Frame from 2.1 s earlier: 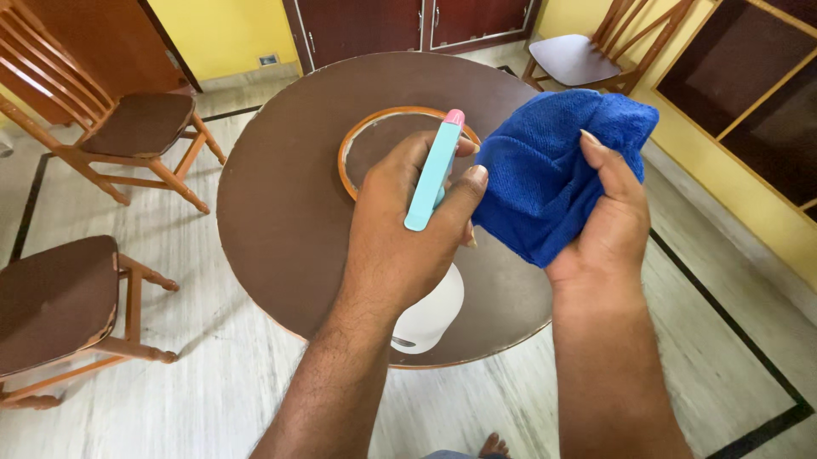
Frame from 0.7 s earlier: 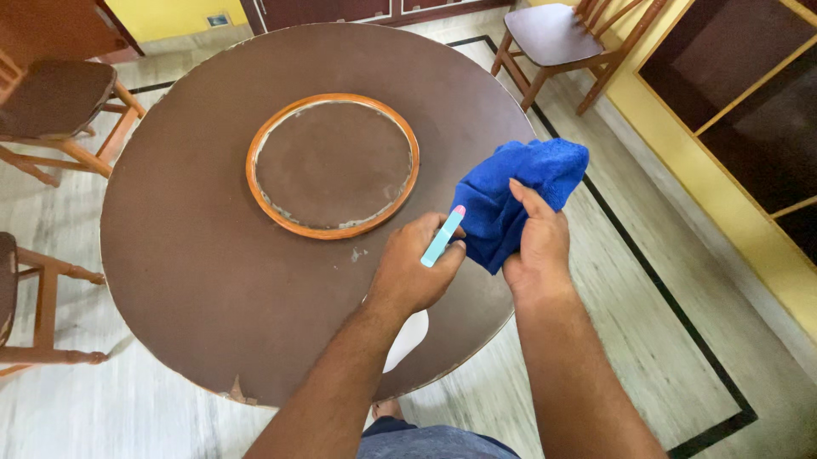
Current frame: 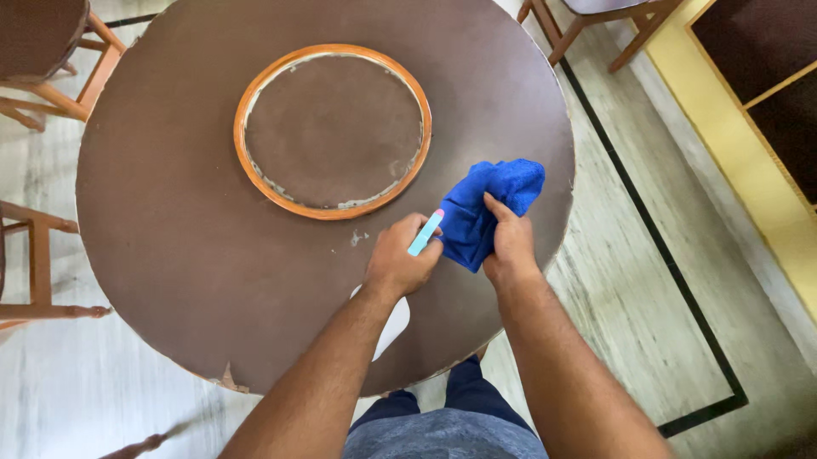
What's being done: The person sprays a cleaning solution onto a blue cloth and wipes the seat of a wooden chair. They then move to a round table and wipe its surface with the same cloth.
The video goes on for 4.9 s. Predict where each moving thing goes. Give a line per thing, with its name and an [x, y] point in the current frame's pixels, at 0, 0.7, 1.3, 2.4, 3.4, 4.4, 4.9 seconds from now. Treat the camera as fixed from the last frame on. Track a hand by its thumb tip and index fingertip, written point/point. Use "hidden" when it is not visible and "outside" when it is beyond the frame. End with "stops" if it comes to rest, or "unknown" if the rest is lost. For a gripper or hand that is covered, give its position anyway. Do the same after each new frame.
white spray bottle with teal head: [421, 241] [412, 242] [404, 234] [437, 235] [437, 224] [465, 208] [491, 204]
blue cloth: [488, 208] [513, 197] [494, 202] [519, 204] [489, 186] [511, 190] [529, 192]
left hand: [436, 241]/[435, 233] [420, 244]/[416, 245] [414, 234]/[411, 228] [445, 236]/[443, 234] [446, 226]/[439, 219] [476, 207]/[471, 205] [503, 202]/[494, 199]
right hand: [487, 196]/[483, 188] [503, 195]/[506, 191] [472, 228]/[475, 201] [513, 239]/[500, 209] [469, 217]/[465, 187] [502, 229]/[488, 198] [524, 228]/[509, 199]

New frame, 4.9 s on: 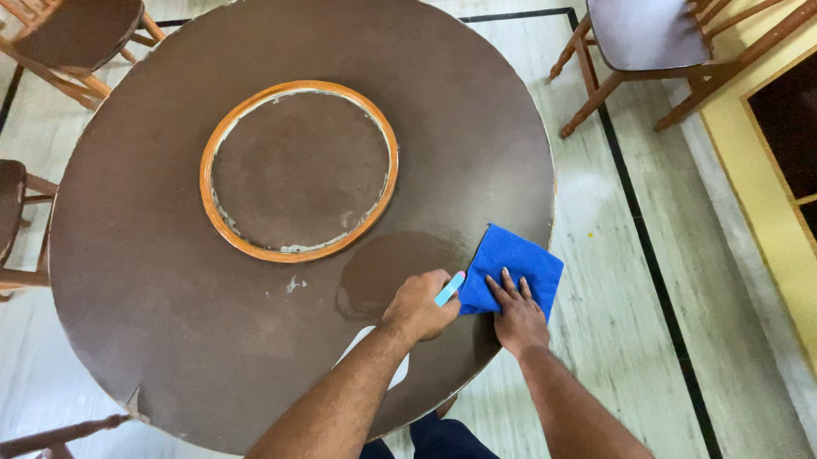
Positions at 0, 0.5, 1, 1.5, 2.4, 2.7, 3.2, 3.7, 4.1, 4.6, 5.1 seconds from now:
white spray bottle with teal head: [446, 295] [447, 282] [429, 267] [427, 265] [437, 259] [440, 256] [433, 251] [426, 251] [427, 249] [436, 248] [459, 237]
blue cloth: [512, 272] [518, 270] [517, 237] [449, 240] [526, 238] [530, 236] [516, 214] [457, 205] [412, 230] [444, 212] [507, 201]
left hand: [457, 297]/[452, 287] [458, 288]/[453, 282] [439, 272]/[435, 268] [440, 267]/[436, 257] [447, 263]/[442, 258] [448, 259]/[444, 255] [443, 252]/[439, 250] [437, 251]/[433, 244] [440, 247]/[435, 241] [448, 247]/[445, 238] [471, 235]/[465, 236]
right hand: [499, 311]/[488, 275] [507, 309]/[498, 272] [499, 268]/[494, 234] [441, 279]/[427, 258] [517, 273]/[505, 240] [528, 273]/[513, 239] [504, 246]/[494, 213] [442, 241]/[429, 210] [400, 275]/[384, 252] [446, 250]/[428, 234] [504, 239]/[486, 210]

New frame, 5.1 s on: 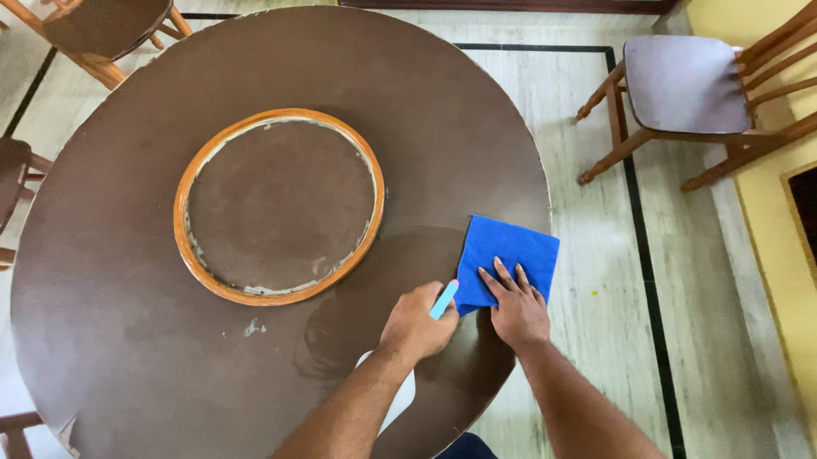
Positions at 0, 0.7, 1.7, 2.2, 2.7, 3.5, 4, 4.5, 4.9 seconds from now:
white spray bottle with teal head: [440, 305] [453, 297] [395, 277] [388, 279] [414, 278] [457, 265] [481, 246] [448, 231] [421, 227]
blue cloth: [506, 263] [524, 260] [485, 220] [423, 220] [443, 230] [527, 225] [531, 216] [524, 200] [517, 181]
left hand: [453, 306]/[448, 304] [461, 300]/[454, 296] [405, 276]/[400, 271] [396, 276]/[393, 267] [424, 278]/[421, 272] [469, 264]/[462, 262] [489, 243]/[481, 246] [458, 227]/[452, 231] [431, 224]/[426, 224]
right hand: [495, 303]/[481, 268] [516, 303]/[510, 264] [471, 257]/[459, 220] [411, 256]/[395, 225] [440, 277]/[420, 245] [517, 262]/[508, 227] [529, 256]/[522, 219] [522, 235]/[514, 200] [509, 216]/[500, 182]

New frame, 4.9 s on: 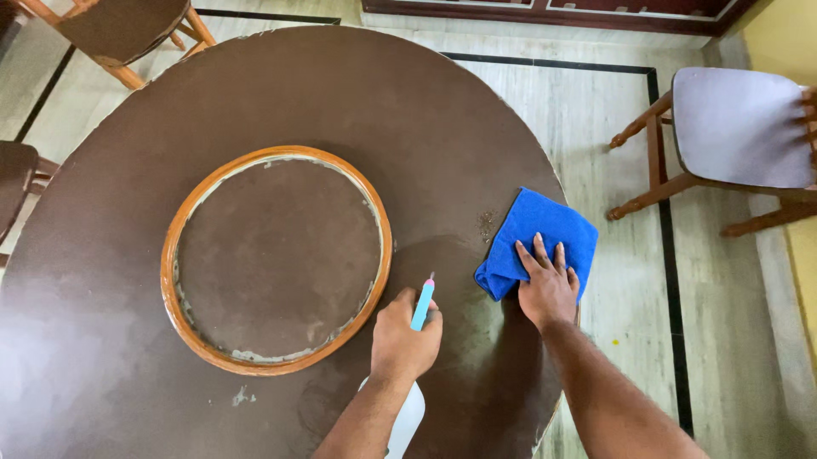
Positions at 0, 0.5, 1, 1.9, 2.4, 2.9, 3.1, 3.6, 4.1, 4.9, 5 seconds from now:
white spray bottle with teal head: [421, 312] [405, 311] [408, 315] [418, 319] [415, 320] [400, 351] [392, 363] [369, 382] [369, 384] [416, 362] [426, 352]
blue cloth: [539, 244] [505, 218] [444, 222] [480, 229] [519, 226] [519, 251] [506, 256] [435, 264] [415, 305] [484, 284] [492, 272]
left hand: [433, 312]/[428, 308] [419, 309]/[415, 304] [420, 313]/[418, 307] [430, 320]/[425, 313] [427, 320]/[427, 314] [410, 352]/[404, 347] [402, 361]/[394, 360] [378, 382]/[376, 371] [379, 384]/[378, 371] [429, 363]/[425, 353] [438, 352]/[435, 343]
right hand: [527, 282]/[519, 242] [491, 251]/[479, 215] [439, 259]/[416, 227] [489, 271]/[459, 239] [516, 265]/[501, 230] [507, 293]/[499, 255] [491, 299]/[483, 260] [424, 303]/[407, 268] [414, 357]/[390, 322] [491, 330]/[463, 292] [498, 319]/[470, 281]

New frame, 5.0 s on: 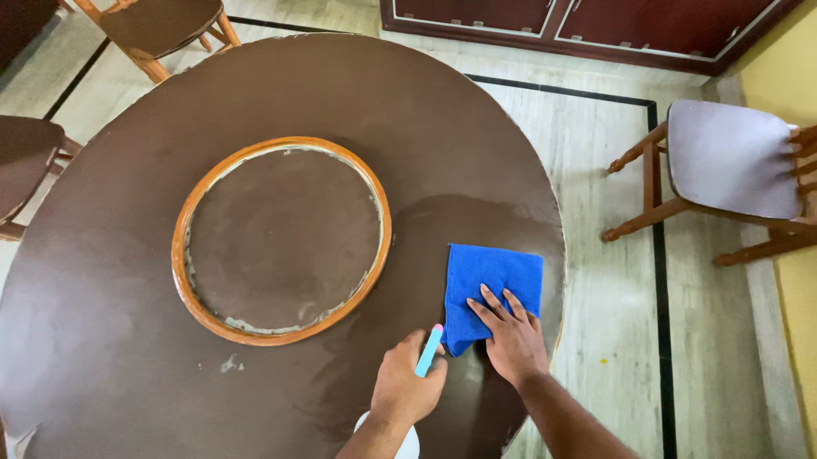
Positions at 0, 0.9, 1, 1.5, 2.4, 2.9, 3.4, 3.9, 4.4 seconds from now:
white spray bottle with teal head: [426, 358] [457, 311] [459, 307] [455, 299] [454, 295] [463, 295] [471, 295] [477, 293] [482, 289]
blue cloth: [492, 292] [521, 248] [522, 247] [524, 247] [480, 214] [453, 239] [494, 238] [527, 236] [523, 246]
left hand: [438, 359]/[435, 351] [469, 310]/[462, 307] [469, 304]/[458, 308] [466, 297]/[461, 294] [467, 292]/[464, 285] [476, 290]/[472, 279] [484, 296]/[480, 288] [491, 292]/[486, 285] [493, 281]/[486, 280]
right hand: [495, 338]/[470, 299] [524, 285]/[511, 251] [524, 284]/[511, 251] [522, 279]/[508, 248] [472, 248]/[455, 218] [458, 280]/[432, 248] [506, 278]/[473, 253] [526, 272]/[509, 242] [524, 287]/[510, 253]

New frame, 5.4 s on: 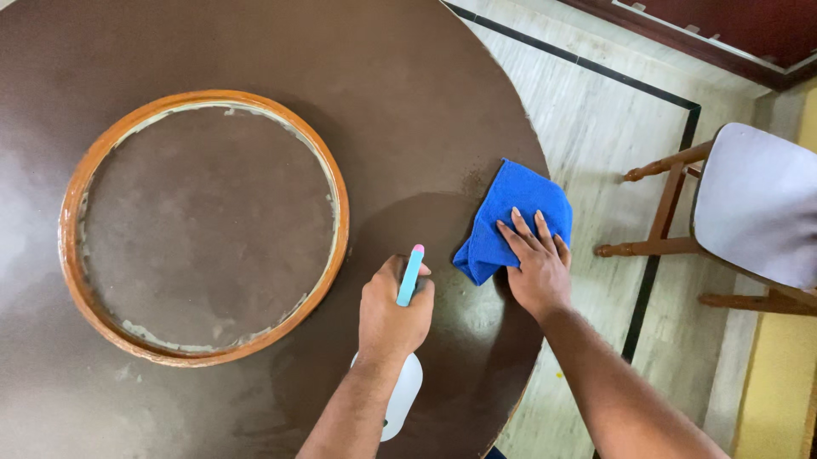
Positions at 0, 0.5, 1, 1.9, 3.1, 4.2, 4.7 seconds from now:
white spray bottle with teal head: [408, 284] [387, 277] [392, 278] [428, 280] [405, 275] [346, 217] [350, 210]
blue cloth: [516, 219] [503, 181] [442, 163] [398, 216] [471, 158] [483, 181] [456, 173]
left hand: [424, 283]/[422, 275] [403, 273]/[403, 265] [408, 275]/[404, 262] [439, 274]/[442, 265] [422, 271]/[420, 259] [360, 216]/[358, 217] [363, 206]/[360, 206]
right hand: [514, 260]/[500, 224] [495, 223]/[475, 184] [434, 210]/[405, 172] [390, 267]/[370, 235] [465, 201]/[447, 165] [475, 220]/[472, 184] [453, 213]/[446, 175]

